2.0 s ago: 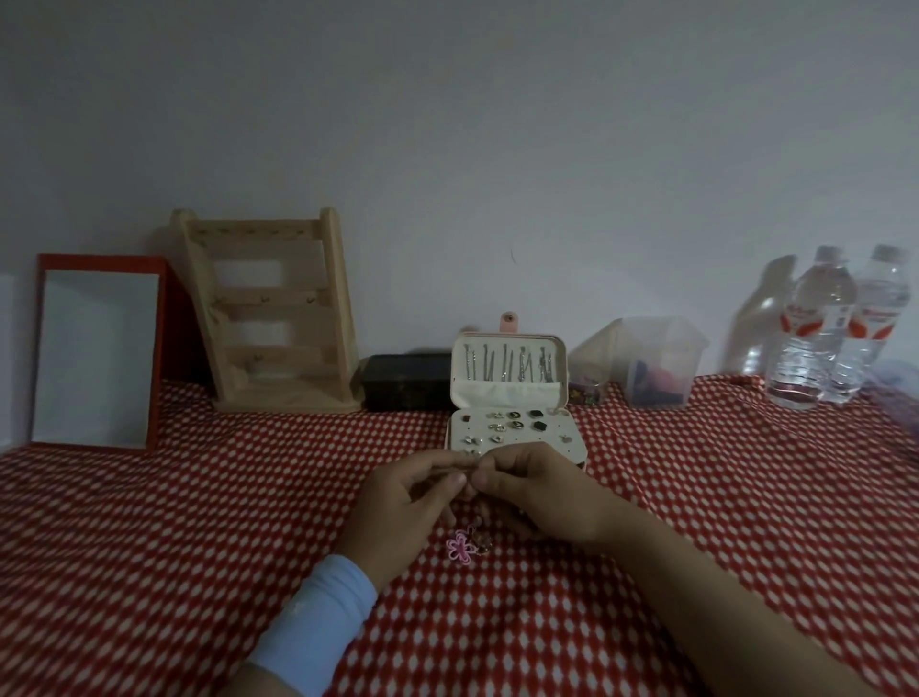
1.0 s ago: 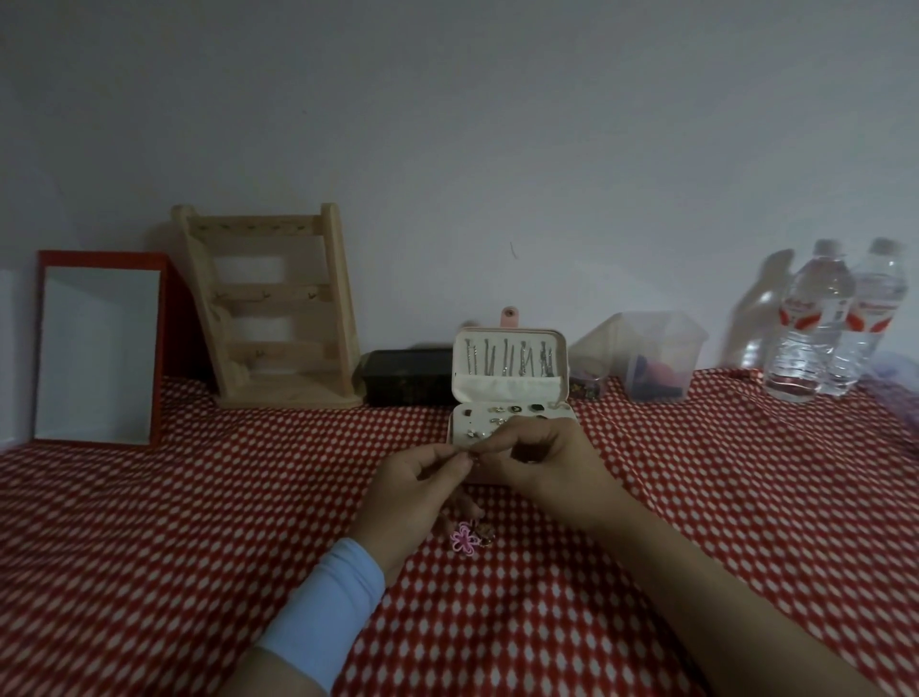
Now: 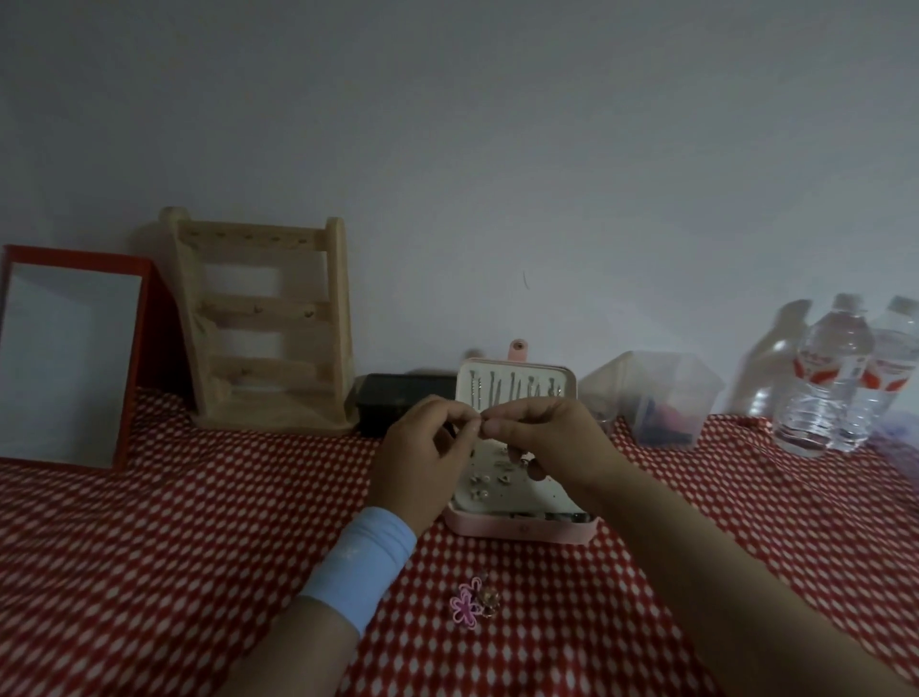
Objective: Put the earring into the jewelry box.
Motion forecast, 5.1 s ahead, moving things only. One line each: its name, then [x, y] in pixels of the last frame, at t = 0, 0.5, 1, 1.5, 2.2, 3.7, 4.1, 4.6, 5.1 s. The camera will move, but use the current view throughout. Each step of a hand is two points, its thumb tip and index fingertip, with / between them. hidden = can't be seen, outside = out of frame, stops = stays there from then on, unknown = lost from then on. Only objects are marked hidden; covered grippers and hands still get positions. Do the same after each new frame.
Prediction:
small dark stud earring: [481, 420] [477, 435] [466, 456] [475, 462] [475, 462] [475, 462] [475, 462] [475, 462] hidden
pink flower earring: [467, 609] [467, 609] [467, 609] [467, 609] [467, 609] [477, 548] [478, 522] [489, 522] [528, 464]
left hand: [475, 421]/[476, 422] [455, 437]/[461, 432] [458, 460]/[465, 460] [457, 465]/[464, 461] [469, 592]/[467, 582] [467, 532]/[474, 544] [471, 515]/[484, 517] [479, 519]/[491, 512] [521, 446]/[526, 460]
right hand: [486, 428]/[482, 425] [485, 440]/[478, 436] [479, 451]/[466, 450] [492, 446]/[477, 437] [493, 587]/[465, 581] [483, 555]/[466, 531] [496, 515]/[483, 522] [501, 516]/[494, 504] [533, 457]/[530, 457]

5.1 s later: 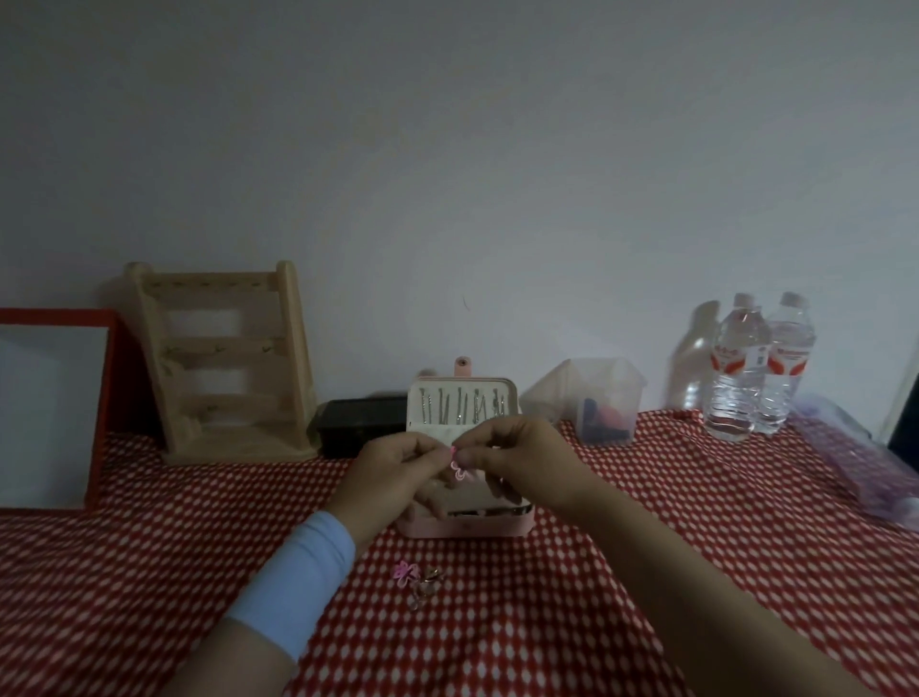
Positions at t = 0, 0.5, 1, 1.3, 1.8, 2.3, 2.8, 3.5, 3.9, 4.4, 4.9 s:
pink flower earring: [458, 464] [472, 440] [455, 430] [450, 440] [463, 436] [465, 426] [467, 467] hidden hidden hidden hidden
left hand: [449, 448]/[455, 460] [466, 431]/[474, 418] [446, 419]/[450, 428] [447, 415]/[457, 420] [456, 420]/[468, 418] [459, 421]/[471, 421] [451, 458]/[460, 452] [448, 466]/[461, 459] [447, 466]/[461, 458] [446, 464]/[464, 456] [451, 469]/[470, 466]
right hand: [461, 457]/[459, 458] [472, 427]/[472, 438] [459, 421]/[458, 422] [452, 433]/[454, 427] [465, 429]/[462, 427] [470, 434]/[465, 424] [473, 465]/[461, 458] [475, 464]/[468, 458] [471, 468]/[465, 462] [470, 471]/[461, 465] [474, 464]/[462, 467]

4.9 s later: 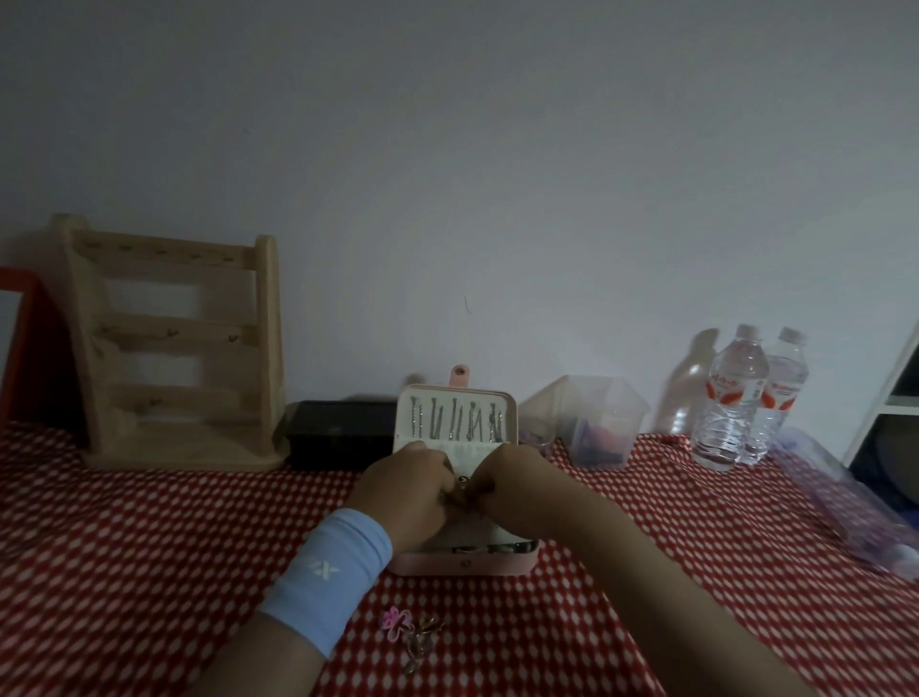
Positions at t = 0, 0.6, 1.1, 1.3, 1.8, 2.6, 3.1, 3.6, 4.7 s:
pink flower earring: hidden hidden hidden [470, 503] [476, 510] [486, 523] stops
pink flower earring: [395, 622] [395, 622] [395, 622] [395, 622] [395, 622] [391, 593] [389, 576] [401, 563] [479, 475]
left hand: [448, 495]/[468, 491] [475, 497]/[472, 493] [473, 490]/[478, 483] [473, 489]/[467, 480] [396, 586]/[395, 598] [391, 590]/[401, 595] [387, 559]/[385, 549] [403, 540]/[408, 540] [474, 471]/[478, 482]
right hand: [474, 490]/[458, 492] [484, 492]/[494, 492] [483, 498]/[481, 492] [482, 488]/[475, 494] [413, 598]/[398, 593] [392, 605]/[386, 583] [391, 574]/[387, 561] [406, 557]/[400, 533] [498, 464]/[480, 448]

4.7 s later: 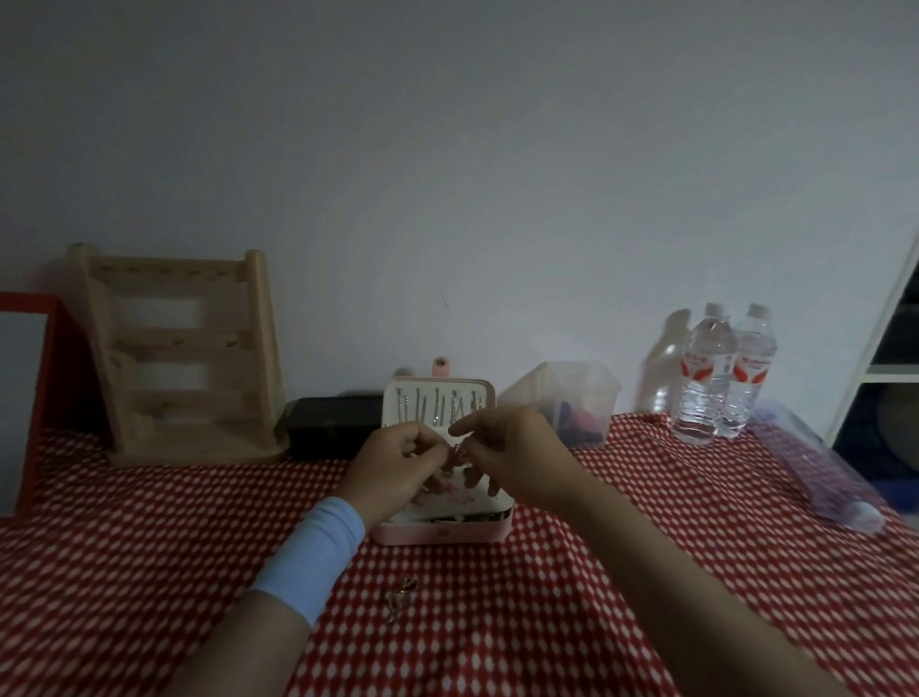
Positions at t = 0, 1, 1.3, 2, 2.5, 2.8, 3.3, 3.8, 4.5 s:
pink flower earring: [452, 453] [446, 450] [454, 437] [449, 461] [442, 488] [446, 490] [452, 494] stops
left hand: [445, 448]/[449, 458] [446, 436]/[453, 426] [448, 429]/[453, 419] [447, 454]/[454, 454] [431, 478]/[440, 478] [429, 475]/[441, 475] [429, 477]/[444, 473] [457, 488]/[461, 489] [451, 486]/[454, 485]
right hand: [467, 441]/[452, 428] [453, 454]/[449, 439] [453, 448]/[453, 430] [455, 464]/[448, 445] [452, 489]/[439, 480] [454, 487]/[438, 480] [448, 492]/[436, 489] [470, 491]/[461, 485] [467, 476]/[456, 474]

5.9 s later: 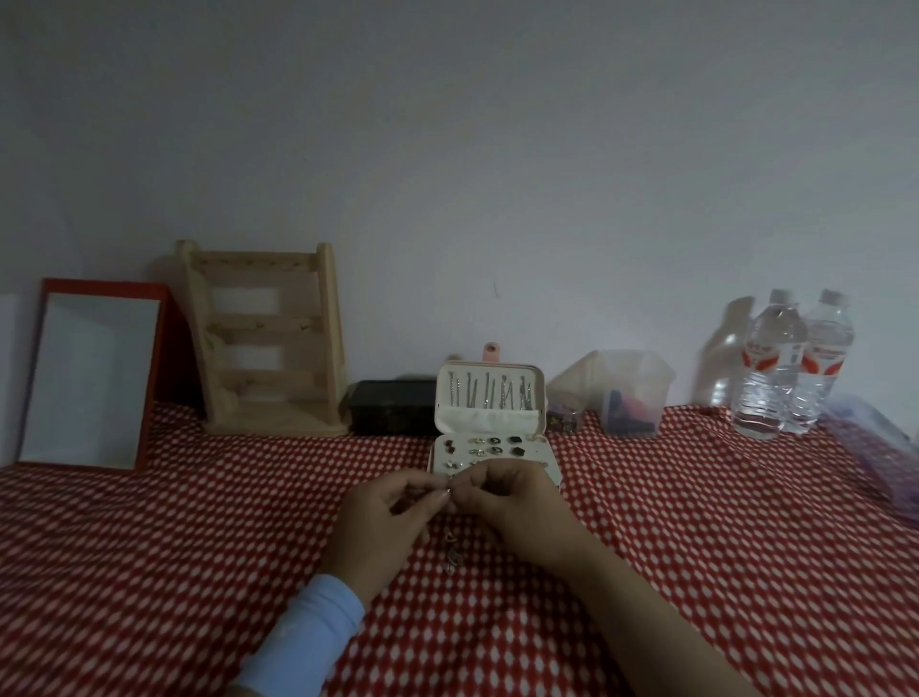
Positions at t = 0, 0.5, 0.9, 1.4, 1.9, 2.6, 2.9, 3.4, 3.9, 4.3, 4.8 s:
metal hoop earring: [449, 489] [448, 489] [450, 484] [446, 489] [466, 440] [524, 397] [530, 399] [532, 407] [539, 435] stops
left hand: [442, 496]/[452, 487] [443, 494]/[451, 482] [437, 485]/[449, 486] [439, 479]/[453, 489] [458, 432]/[472, 446] [520, 404]/[525, 404] [524, 404]/[527, 402] [528, 410]/[531, 408] [524, 434]/[531, 434] [531, 465]/[539, 460] [436, 434]/[452, 430]
right hand: [456, 487]/[452, 497] [454, 497]/[450, 494] [459, 481]/[448, 505] [459, 499]/[451, 500] [475, 441]/[471, 441] [533, 403]/[521, 399] [533, 404]/[525, 406] [542, 407]/[534, 407] [551, 442]/[540, 436] [547, 463]/[536, 459] [496, 444]/[487, 438]

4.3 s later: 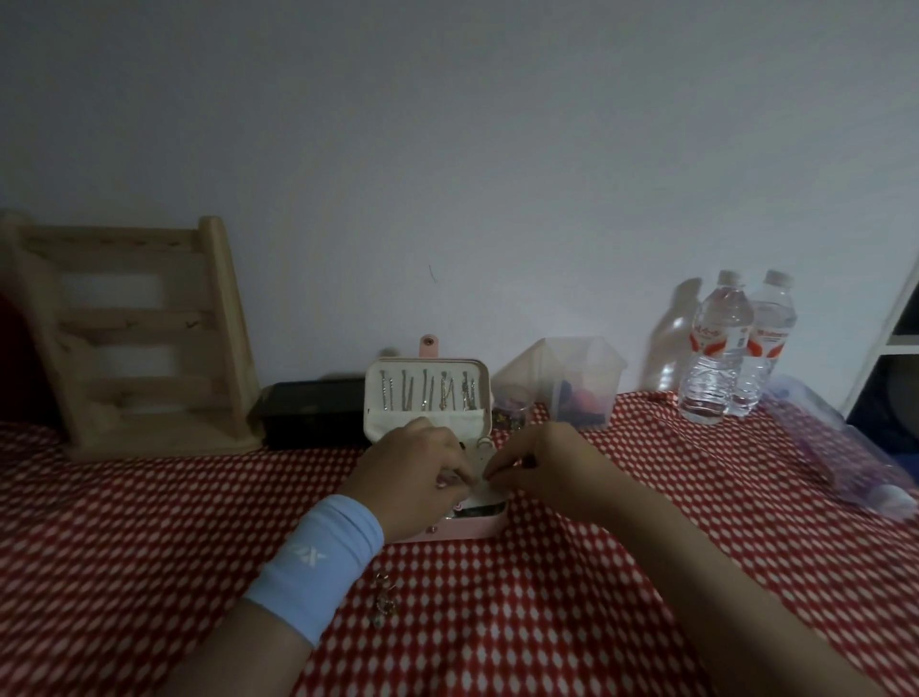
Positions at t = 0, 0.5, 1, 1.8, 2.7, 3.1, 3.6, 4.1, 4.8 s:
metal hoop earring: [383, 578] [383, 578] [383, 578] [383, 578] [383, 578] [383, 578] [381, 528] [379, 528] [374, 526]
left hand: [475, 480]/[485, 472] [363, 450]/[382, 444] [362, 461]/[381, 460] [443, 463]/[458, 461] [432, 465]/[433, 461] [379, 561]/[388, 559] [369, 534]/[381, 543] [362, 529]/[377, 524] [366, 532]/[380, 537]
right hand: [494, 475]/[481, 470] [435, 457]/[424, 450] [398, 452]/[389, 450] [463, 461]/[451, 456] [455, 460]/[442, 453] [385, 552]/[375, 543] [389, 531]/[379, 531] [387, 513]/[387, 553] [384, 537]/[373, 524]

